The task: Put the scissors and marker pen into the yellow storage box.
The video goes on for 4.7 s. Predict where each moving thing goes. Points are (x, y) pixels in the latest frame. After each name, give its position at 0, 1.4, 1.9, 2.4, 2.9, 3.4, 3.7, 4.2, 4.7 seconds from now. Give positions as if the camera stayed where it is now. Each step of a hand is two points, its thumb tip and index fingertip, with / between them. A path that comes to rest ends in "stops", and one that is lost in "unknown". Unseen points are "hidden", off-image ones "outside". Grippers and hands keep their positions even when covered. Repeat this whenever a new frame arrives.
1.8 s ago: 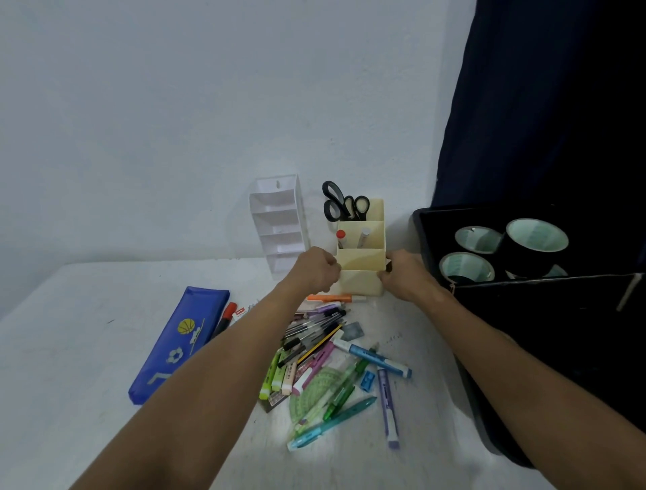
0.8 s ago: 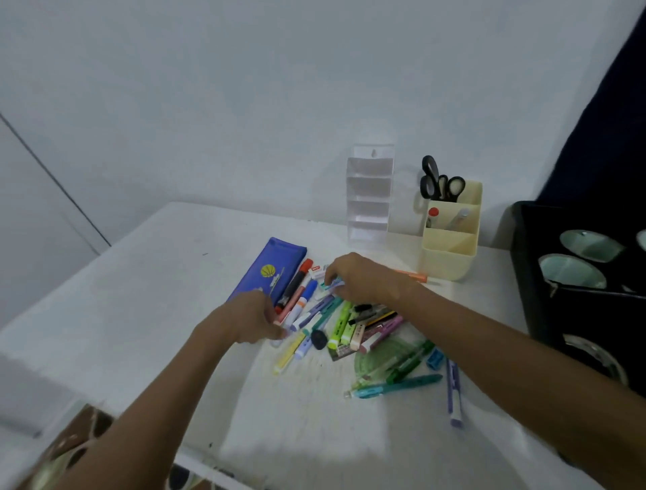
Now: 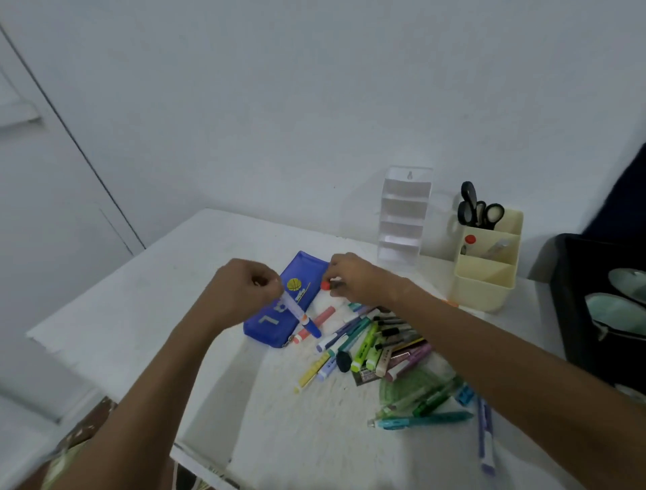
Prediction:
white marker with blue cap: (300, 314) (490, 248) stops
black marker with red cap: (333, 282) (517, 250) stops
clear pen with black cap: hidden hidden hidden (380, 301) (438, 240) (488, 256) (476, 264) hidden hidden
clear pen with black cap: hidden hidden hidden hidden (442, 291) (510, 254) (490, 268) hidden hidden
black pen: hidden hidden hidden hidden (419, 341) (419, 341) (419, 341) (419, 341) (398, 349)
left hand: (277, 284)/(283, 292) (460, 243)/(465, 231) (385, 317)/(382, 314) (360, 299)/(358, 305) (434, 224)/(435, 222) (489, 228)/(488, 228) (478, 245)/(480, 242) (430, 268)/(434, 257) (388, 319)/(387, 314)
right hand: (333, 292)/(328, 288) (510, 244)/(521, 215) (408, 324)/(399, 315) (406, 324)/(396, 321) (436, 275)/(433, 267) (512, 243)/(514, 229) (495, 262)/(488, 252) (463, 280)/(461, 266) (403, 350)/(392, 342)

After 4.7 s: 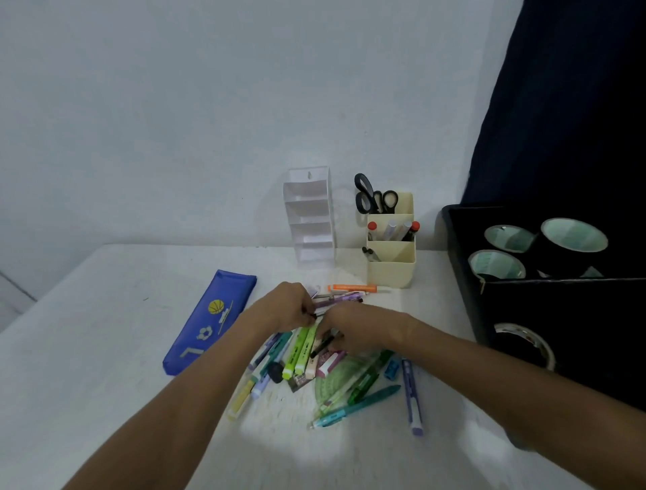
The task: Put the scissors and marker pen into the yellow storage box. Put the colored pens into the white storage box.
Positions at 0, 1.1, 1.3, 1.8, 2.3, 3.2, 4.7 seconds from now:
black pen: (323, 346) (423, 217) (416, 234) (418, 243) hidden hidden hidden
coral pink highlighter: (244, 343) (244, 343) (244, 343) (244, 343) (244, 343) (245, 339) (285, 194)
lilac highlighter: (302, 304) (302, 304) (302, 304) (302, 304) (302, 304) (281, 318) (300, 191)
left hand: (313, 319)/(312, 313) (390, 189)/(394, 179) (375, 234)/(371, 235) (395, 246)/(385, 249) (321, 269)/(324, 253) (227, 359)/(225, 362) (288, 190)/(273, 206)
right hand: (330, 345)/(320, 340) (420, 204)/(423, 193) (415, 225)/(417, 214) (413, 246)/(406, 234) (373, 266)/(371, 249) (316, 307)/(305, 298) (301, 194)/(304, 206)

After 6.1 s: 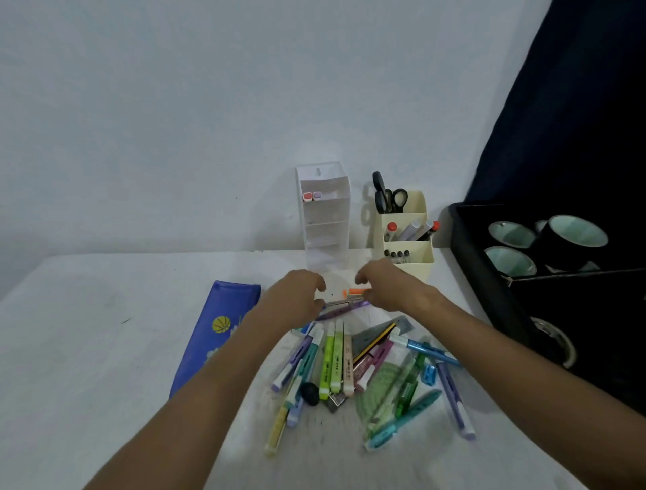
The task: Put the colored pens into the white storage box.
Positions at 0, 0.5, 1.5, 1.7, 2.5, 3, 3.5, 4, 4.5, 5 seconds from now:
teal highlighter: (305, 366) (304, 366) (324, 216) (328, 183) (324, 197) stops
orange highlighter: (355, 292) (356, 293) (351, 175) (345, 183) (334, 196) stops
indigo highlighter: (294, 362) (294, 362) (294, 362) (294, 362) (294, 362) (294, 362) (292, 357) (272, 282) (307, 204) (303, 219)
pale periwinkle highlighter: (297, 406) (297, 406) (297, 406) (297, 406) (297, 406) (297, 406) (298, 411) (311, 296) (348, 212) (327, 216)
left hand: (322, 298)/(323, 285) (313, 371)/(291, 366) (321, 172)/(317, 169) (331, 184)/(320, 189) (325, 201)/(323, 189) (281, 352)/(277, 346) (277, 375)/(269, 386) (258, 272)/(261, 260) (309, 205)/(313, 198) (304, 218)/(305, 207)
right hand: (365, 289)/(355, 276) (365, 295)/(352, 282) (358, 175)/(353, 167) (345, 189)/(342, 185) (340, 201)/(332, 181) (305, 363)/(296, 356) (291, 417)/(290, 404) (307, 275)/(299, 261) (358, 174)/(361, 158) (326, 219)/(323, 208)

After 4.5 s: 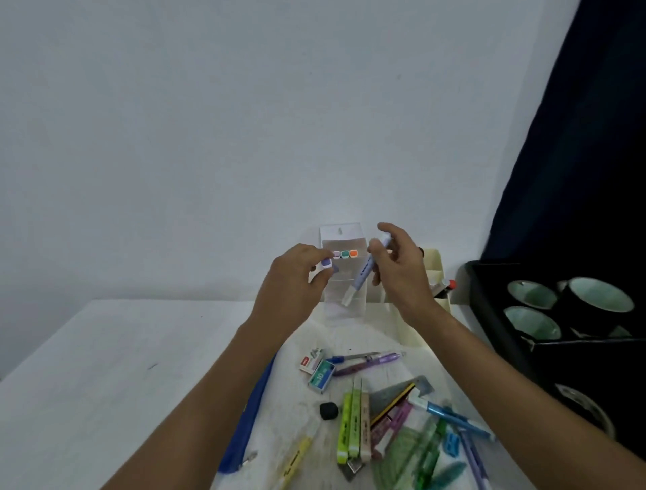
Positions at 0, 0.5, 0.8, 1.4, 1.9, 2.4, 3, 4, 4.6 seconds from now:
indigo highlighter: (328, 264) (324, 276) stops
pale periwinkle highlighter: (365, 271) (346, 273) (341, 280) (335, 276) stops
pale yellow highlighter: (297, 458) (297, 458) (297, 458) (297, 458) (297, 458) (285, 448) (333, 281) (345, 273) (349, 278)
neon lime highlighter: (345, 425) (345, 425) (345, 425) (345, 425) (345, 425) (337, 449) (371, 277) (355, 274) (358, 279)
left hand: (330, 265)/(334, 258) (325, 275)/(326, 264) (330, 276)/(330, 269) (330, 279)/(330, 267) (298, 467)/(280, 446) (275, 467)/(274, 458) (315, 273)/(321, 268) (351, 268)/(346, 257) (346, 276)/(342, 271)
right hand: (375, 237)/(378, 223) (345, 276)/(343, 265) (336, 281)/(331, 277) (339, 287)/(331, 273) (334, 457)/(324, 419) (334, 444)/(330, 432) (383, 276)/(379, 261) (370, 287)/(353, 273) (355, 281)/(345, 277)

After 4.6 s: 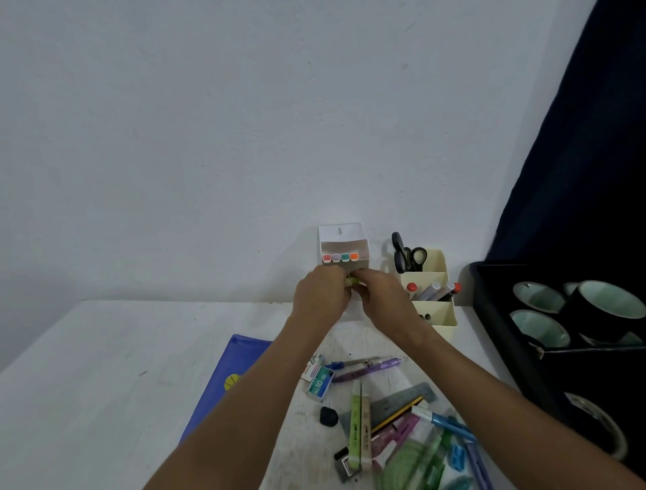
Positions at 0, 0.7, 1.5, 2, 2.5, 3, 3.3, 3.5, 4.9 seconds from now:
pale green highlighter: (355, 429) (355, 429) (346, 378) (333, 306) (333, 308) (331, 302) (331, 301) hidden (331, 307)
pale peach highlighter: (366, 430) (366, 430) (367, 374) (355, 306) (348, 305) (342, 302) stops
magenta highlighter: (396, 439) (396, 439) (396, 439) (396, 439) (396, 439) (396, 439) (396, 439) (396, 439) (359, 333)
blue highlighter: (446, 423) hidden hidden hidden hidden hidden hidden hidden (424, 340)
left hand: (347, 279)/(342, 274) (344, 381)/(339, 373) (332, 366)/(334, 350) (331, 296)/(327, 311) (336, 305)/(334, 295) (331, 301)/(329, 294) (330, 303)/(331, 296) (335, 326)/(335, 300) (345, 324)/(350, 323)
right hand: (356, 284)/(346, 280) (359, 380)/(356, 368) (369, 383)/(364, 374) (356, 307)/(351, 301) (347, 305)/(340, 297) (341, 305)/(333, 297) (341, 308)/(333, 294) (357, 324)/(351, 305) (411, 331)/(403, 323)

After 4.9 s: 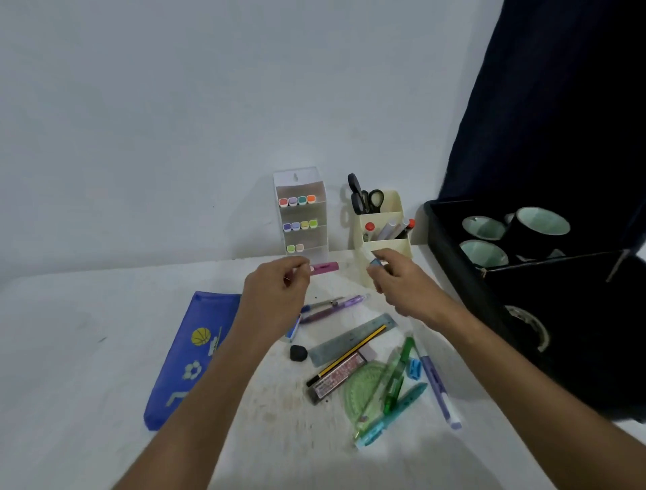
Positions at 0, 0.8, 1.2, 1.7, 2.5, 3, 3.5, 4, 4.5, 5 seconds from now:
magenta highlighter: (319, 269) (295, 262) (299, 253) (303, 237) (309, 246) stops
blue highlighter: (378, 264) (336, 289) (340, 273) (322, 243) (317, 245) stops
purple highlighter: (438, 387) (438, 387) (438, 387) (438, 387) (438, 387) (438, 387) (438, 387) (438, 387) (446, 398) (412, 335)
left hand: (305, 262)/(310, 261) (294, 262)/(290, 251) (297, 257)/(294, 243) (307, 235)/(301, 225) (307, 247)/(303, 238) (308, 245)/(302, 235) (304, 245)/(297, 238) (296, 295)/(293, 271) (297, 331)/(292, 319) (298, 330)/(293, 317)
right hand: (369, 262)/(361, 257) (343, 269)/(335, 281) (338, 287)/(331, 273) (332, 242)/(329, 240) (322, 251)/(310, 241) (323, 254)/(308, 244) (318, 249)/(308, 242) (333, 298)/(325, 286) (425, 395)/(448, 393) (415, 335)/(417, 333)

